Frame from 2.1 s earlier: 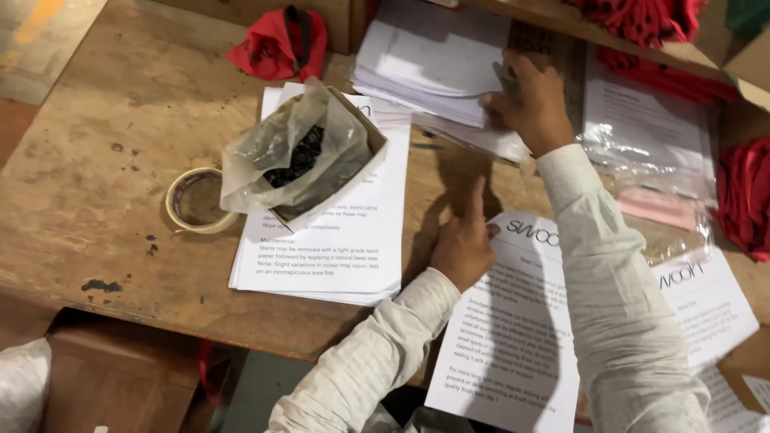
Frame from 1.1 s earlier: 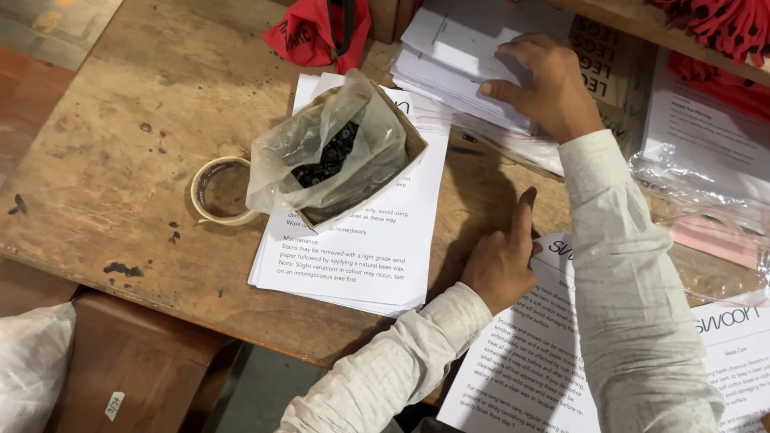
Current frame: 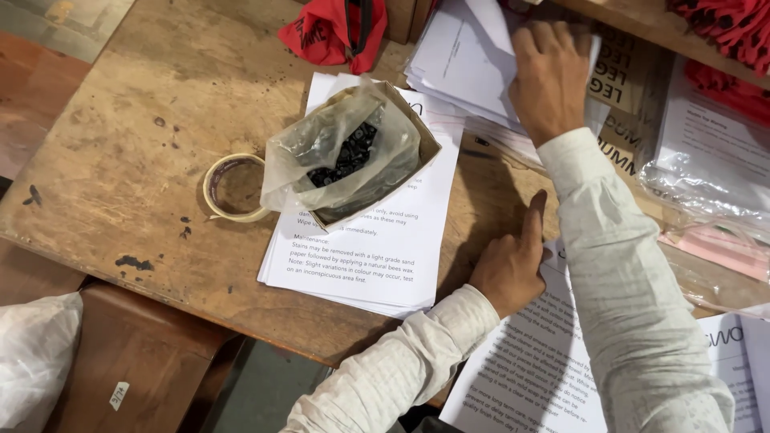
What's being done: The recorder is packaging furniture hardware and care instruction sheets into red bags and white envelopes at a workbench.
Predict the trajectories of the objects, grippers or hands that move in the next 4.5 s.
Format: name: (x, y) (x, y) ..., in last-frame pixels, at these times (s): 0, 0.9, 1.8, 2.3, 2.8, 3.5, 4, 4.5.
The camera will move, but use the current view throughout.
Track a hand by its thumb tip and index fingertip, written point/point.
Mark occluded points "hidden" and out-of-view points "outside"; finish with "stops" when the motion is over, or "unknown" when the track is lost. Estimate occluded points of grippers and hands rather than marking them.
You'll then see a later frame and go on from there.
roll of masking tape: (239, 188) (239, 188) (239, 188) (239, 188) (239, 188) (239, 188) (396, 99) (590, 73)
small blue and red box: hidden (486, 22) (563, 139) hidden hidden hidden hidden hidden
Swoon care instruction text sheet: (541, 351) (557, 245) (559, 293) (563, 309) (567, 319) (551, 342) (583, 338) (606, 334)
Swoon media unit assembly sheet: (529, 66) (524, 89) (568, 199) (583, 196) (602, 205) (595, 214) (616, 216) (615, 229)
left hand: (536, 266)/(536, 191) (513, 158)/(501, 109) (498, 191)/(513, 179) (518, 204)/(530, 192) (544, 239)/(550, 222) (544, 245)/(545, 230) (559, 245)/(566, 226) (560, 254)/(573, 229)
right hand: (534, 63)/(522, 51) (531, 134)/(520, 124) (564, 194)/(584, 144) (513, 80)/(548, 31) (483, 105)/(487, 77) (267, 211)/(233, 190) (437, 168)/(400, 161) (599, 109)/(596, 87)

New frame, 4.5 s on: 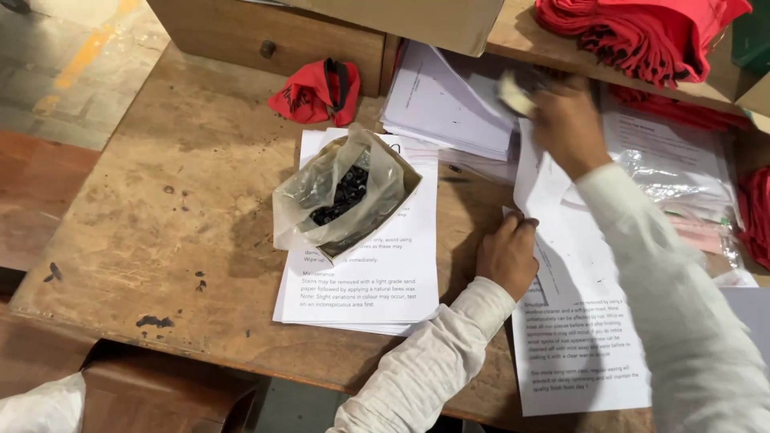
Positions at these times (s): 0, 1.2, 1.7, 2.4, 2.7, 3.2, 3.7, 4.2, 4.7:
roll of masking tape: (522, 91) (469, 61) (469, 61) (469, 61) (469, 61) (469, 61) hidden hidden hidden
Swoon care instruction text sheet: (577, 313) (582, 320) (586, 340) (566, 322) (544, 308) (511, 324) (512, 335) (520, 348) hidden
Swoon media unit assembly sheet: (565, 216) (583, 245) (601, 230) (631, 269) (589, 323) (578, 309) (577, 303) (572, 297) (561, 291)
left hand: (526, 247)/(533, 223) (539, 257)/(548, 230) (530, 262)/(551, 239) (513, 234)/(521, 196) (512, 231)/(494, 189) (497, 219)/(498, 200) (495, 214)/(502, 198) (500, 214)/(509, 194) (500, 210)/(508, 195)
right hand: (535, 119)/(528, 102) (525, 123)/(513, 112) (552, 249)/(582, 196) (574, 242)/(590, 196) (534, 278)/(538, 228) (522, 277)/(520, 239) (510, 281)/(509, 251) (506, 271)/(506, 245) (584, 248)/(622, 222)

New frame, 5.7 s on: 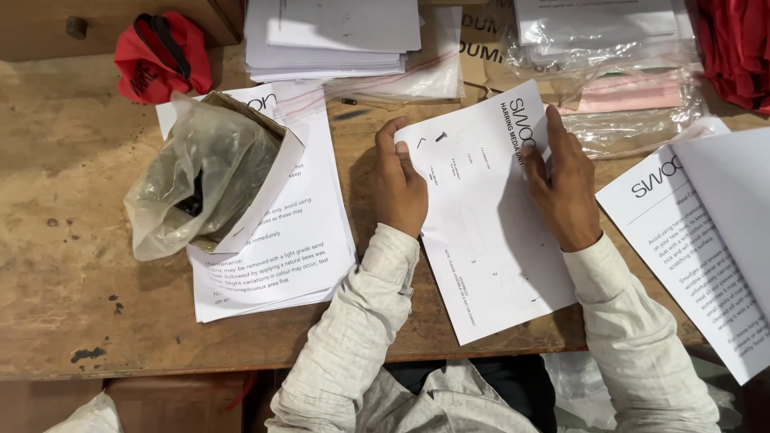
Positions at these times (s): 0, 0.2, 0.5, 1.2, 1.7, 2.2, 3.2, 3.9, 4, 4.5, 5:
Swoon media unit assembly sheet: (493, 213) (491, 214) (492, 213) (500, 218) (498, 193) (542, 196) (539, 201) (542, 198) (545, 202) (547, 207) (548, 212)
left hand: (403, 146)/(401, 120) (403, 147)/(403, 125) (401, 150)/(400, 122) (400, 142)/(405, 127) (424, 146)/(420, 135) (437, 173)/(454, 144) (413, 217)/(411, 196) (417, 227)/(414, 206) (418, 231)/(413, 204) (426, 252)/(422, 219) (425, 253)/(423, 223)
right hand: (526, 150)/(554, 107) (522, 150)/(551, 104) (517, 150)/(556, 104) (543, 165)/(546, 123) (549, 170)/(545, 159) (574, 208)/(582, 183) (595, 199)/(600, 179) (593, 212)/(600, 185) (594, 213)/(602, 185) (597, 212)/(605, 186) (598, 208)/(605, 185)

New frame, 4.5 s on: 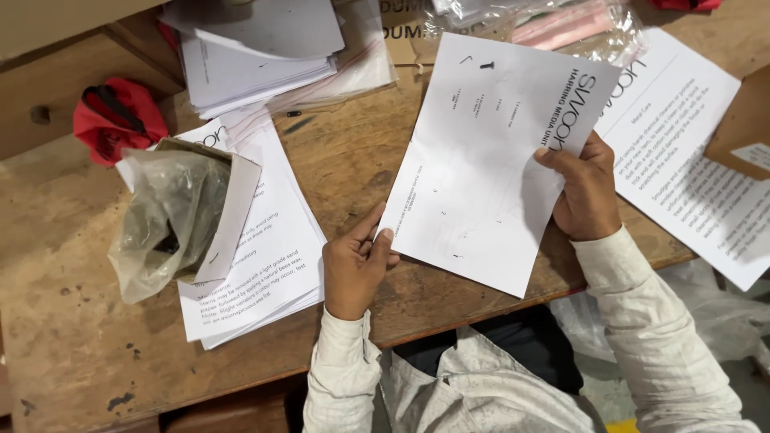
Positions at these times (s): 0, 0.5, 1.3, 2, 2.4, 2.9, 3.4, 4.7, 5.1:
Swoon media unit assembly sheet: (493, 162) (494, 166) (492, 171) (520, 168) (513, 169) (460, 228) (458, 223) stops
left hand: (390, 234)/(381, 204) (390, 235)/(383, 207) (386, 231)/(378, 211) (391, 207)/(388, 192) (389, 204)/(386, 189) (386, 210)/(383, 191) (384, 210)/(384, 192) (380, 211)/(378, 198) (377, 213)/(376, 201)
right hand: (543, 155)/(544, 128) (542, 150)/(543, 126) (542, 168)/(543, 138) (558, 173)/(570, 141) (568, 180)/(560, 163) (504, 266)/(475, 246) (504, 274)/(474, 252) (441, 216)/(432, 162) (443, 201)/(433, 155)

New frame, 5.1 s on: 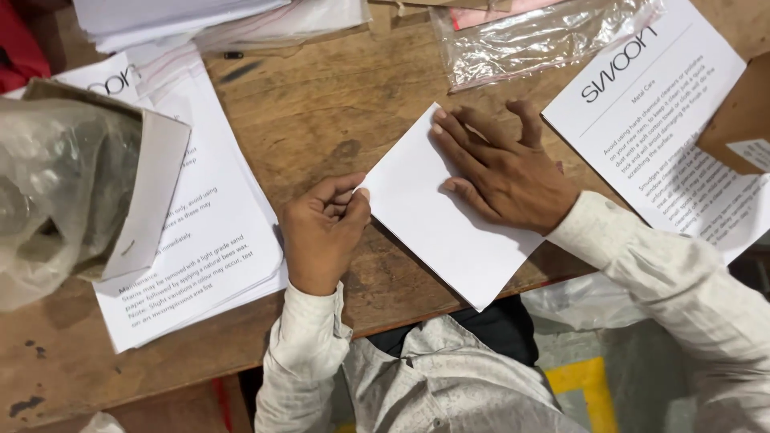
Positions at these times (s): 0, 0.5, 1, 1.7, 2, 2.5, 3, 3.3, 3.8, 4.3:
Swoon media unit assembly sheet: (457, 207) (463, 211) (484, 179) (424, 185) (414, 185) (422, 182) (419, 183) (434, 182) (443, 182) (440, 179)
left hand: (366, 193)/(364, 177) (370, 194)/(366, 177) (466, 209)/(448, 155) (449, 261)/(423, 231) (449, 267)/(409, 233) (416, 251)/(415, 227) (435, 253)/(415, 232) (458, 252)/(427, 240) (456, 247)/(512, 194) (451, 244)/(496, 189)
right hand: (447, 182)/(439, 124) (560, 282)/(564, 229) (517, 198)/(495, 189) (466, 243)/(452, 183) (443, 257)/(434, 190) (452, 245)/(424, 200) (455, 248)/(426, 202) (479, 230)/(472, 176) (520, 218)/(530, 178) (518, 231)/(519, 198)

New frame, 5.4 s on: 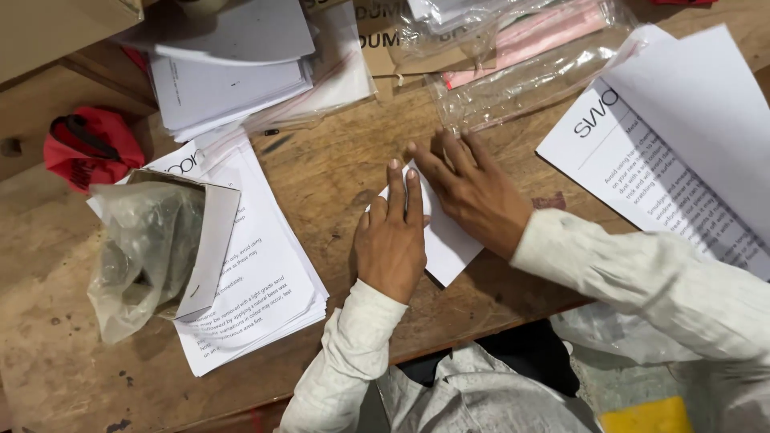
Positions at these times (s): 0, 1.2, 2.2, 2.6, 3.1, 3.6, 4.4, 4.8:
Swoon media unit assembly sheet: (433, 223) (439, 237) (459, 225) (475, 263) (469, 235) (446, 228) (464, 190) (464, 190)
red HARDWARE bag: hidden hidden outside (406, 15) (388, 145) (388, 152) (395, 161) (383, 179)
left hand: (425, 220)/(408, 174) (419, 217)/(416, 178) (418, 219)/(419, 223) (448, 239)/(448, 237) (424, 217)/(424, 213) (429, 205)/(409, 178) (464, 219)/(437, 172) (437, 208)/(435, 196)
right hand: (454, 194)/(427, 157) (453, 223)/(466, 209) outside outside (454, 157)/(436, 139) (476, 208)/(467, 128) (470, 178)/(459, 182) (463, 189)/(450, 195)

